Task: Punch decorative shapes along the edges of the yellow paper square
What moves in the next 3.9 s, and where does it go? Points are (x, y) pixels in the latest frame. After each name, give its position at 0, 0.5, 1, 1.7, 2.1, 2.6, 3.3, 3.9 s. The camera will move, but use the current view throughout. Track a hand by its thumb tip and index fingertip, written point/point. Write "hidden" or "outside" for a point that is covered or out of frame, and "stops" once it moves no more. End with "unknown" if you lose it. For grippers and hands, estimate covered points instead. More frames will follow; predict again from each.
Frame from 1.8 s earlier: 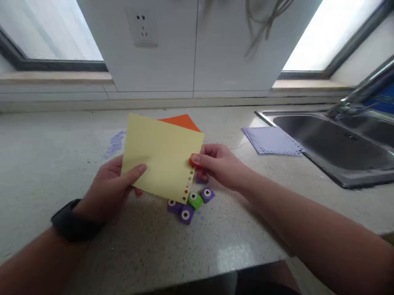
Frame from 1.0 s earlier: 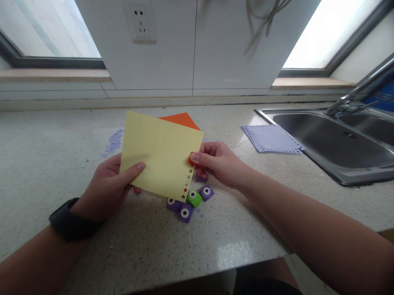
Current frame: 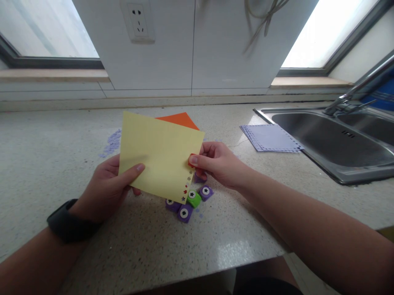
yellow paper square: (160, 157) (161, 157) (160, 157) (160, 156) (160, 157) (167, 173) (167, 139) (168, 140)
red craft punch: (192, 161) (193, 161) (193, 161) (206, 143) (206, 156) (207, 168) stops
left hand: (146, 168)/(145, 162) (145, 168)/(145, 161) (145, 169)/(146, 162) (144, 165)/(145, 158) (142, 163)/(144, 154) (145, 168)/(151, 162) (147, 166)/(154, 163) (146, 164)/(150, 166)
right hand: (186, 159)/(197, 165) (187, 160)/(199, 164) (186, 162)/(199, 163) (201, 137)/(205, 145) (199, 161)/(207, 163) (205, 149)/(202, 160) (199, 143)/(201, 146) (199, 145)/(199, 149)

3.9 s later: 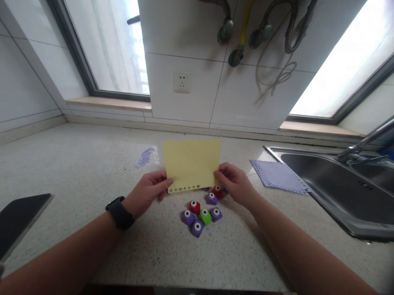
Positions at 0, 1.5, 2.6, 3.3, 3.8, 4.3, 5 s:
yellow paper square: (192, 165) (193, 165) (187, 170) (191, 204) (170, 167) (174, 173) (171, 170)
red craft punch: (218, 192) (218, 192) (218, 192) (218, 192) (218, 192) (221, 201) (221, 207)
purple craft punch: (211, 198) (211, 198) (211, 198) (211, 198) (211, 198) (212, 205) (211, 209)
left hand: (175, 180)/(175, 182) (175, 182)/(179, 184) (174, 185)/(178, 188) (179, 197)/(186, 193) (163, 169)/(164, 162) (168, 173)/(168, 167) (166, 171)/(166, 165)
right hand: (215, 172)/(215, 175) (215, 172)/(216, 175) (213, 172)/(212, 176) (211, 173)/(206, 173) (221, 182)/(218, 184) (217, 202)/(209, 205) (237, 164)/(233, 164)

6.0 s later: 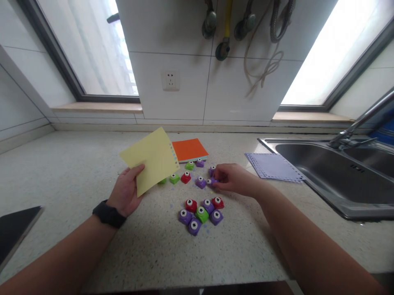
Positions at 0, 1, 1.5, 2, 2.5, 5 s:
yellow paper square: (151, 160) (155, 160) (162, 163) (152, 158) (174, 182) hidden
green craft punch: (163, 181) (163, 181) (163, 181) (167, 185) (222, 149) (262, 136)
red craft punch: (186, 177) (184, 178) (195, 172) hidden hidden (210, 163)
left hand: (148, 167)/(148, 160) (149, 167)/(149, 159) (154, 170)/(155, 161) (147, 167)/(146, 158) (166, 181)/(166, 174) unknown
right hand: (215, 184)/(219, 182) (181, 192)/(176, 175) (198, 173)/(194, 172) (174, 188)/(172, 181) (216, 154)/(216, 148) (224, 182)/(226, 155)

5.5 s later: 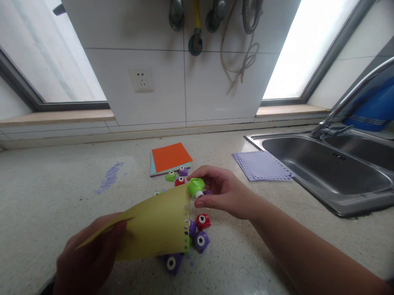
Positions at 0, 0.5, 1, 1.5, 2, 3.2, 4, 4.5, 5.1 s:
yellow paper square: (154, 225) (147, 217) (148, 217) (150, 218) (151, 218) (153, 224) (152, 230) stops
green craft punch: (196, 188) (189, 190) (186, 191) (184, 196) (184, 199) (185, 197) (185, 199) stops
left hand: (120, 223)/(128, 221) (128, 206)/(130, 210) (133, 206)/(135, 206) (136, 205)/(140, 206) (139, 206)/(144, 200) (145, 221)/(148, 217) (146, 224)/(151, 215) (147, 219)/(151, 208) (145, 221)/(150, 209)
right hand: (195, 209)/(190, 181) (186, 194)/(185, 189) (181, 192)/(183, 191) (180, 197)/(184, 200) (179, 195)/(183, 203) (182, 195)/(186, 204) (179, 199)/(187, 207) (180, 199)/(188, 209) (179, 200)/(188, 210)

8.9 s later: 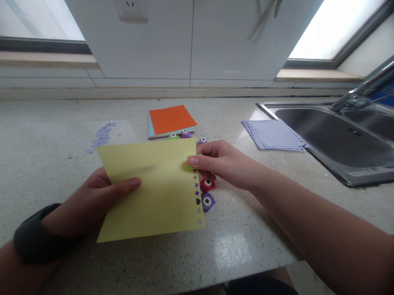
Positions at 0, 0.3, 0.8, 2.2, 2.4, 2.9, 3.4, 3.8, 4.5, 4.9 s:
green craft punch: (191, 163) (195, 157) (191, 156) (191, 161) (191, 161) (190, 161) (190, 163) (192, 163) (194, 162) (207, 144)
left hand: (146, 182)/(151, 171) (145, 182)/(150, 170) (142, 175)/(150, 166) (141, 175)/(149, 165) (142, 175)/(149, 165) (141, 175)/(149, 166) stops
right hand: (186, 161)/(195, 173) (188, 160)/(192, 164) (189, 153)/(194, 162) (186, 157)/(196, 168) (186, 156)/(196, 167) (185, 157)/(197, 167) (183, 160)/(199, 169) (183, 162)/(201, 169) (183, 166)/(200, 168) (201, 132)/(207, 149)

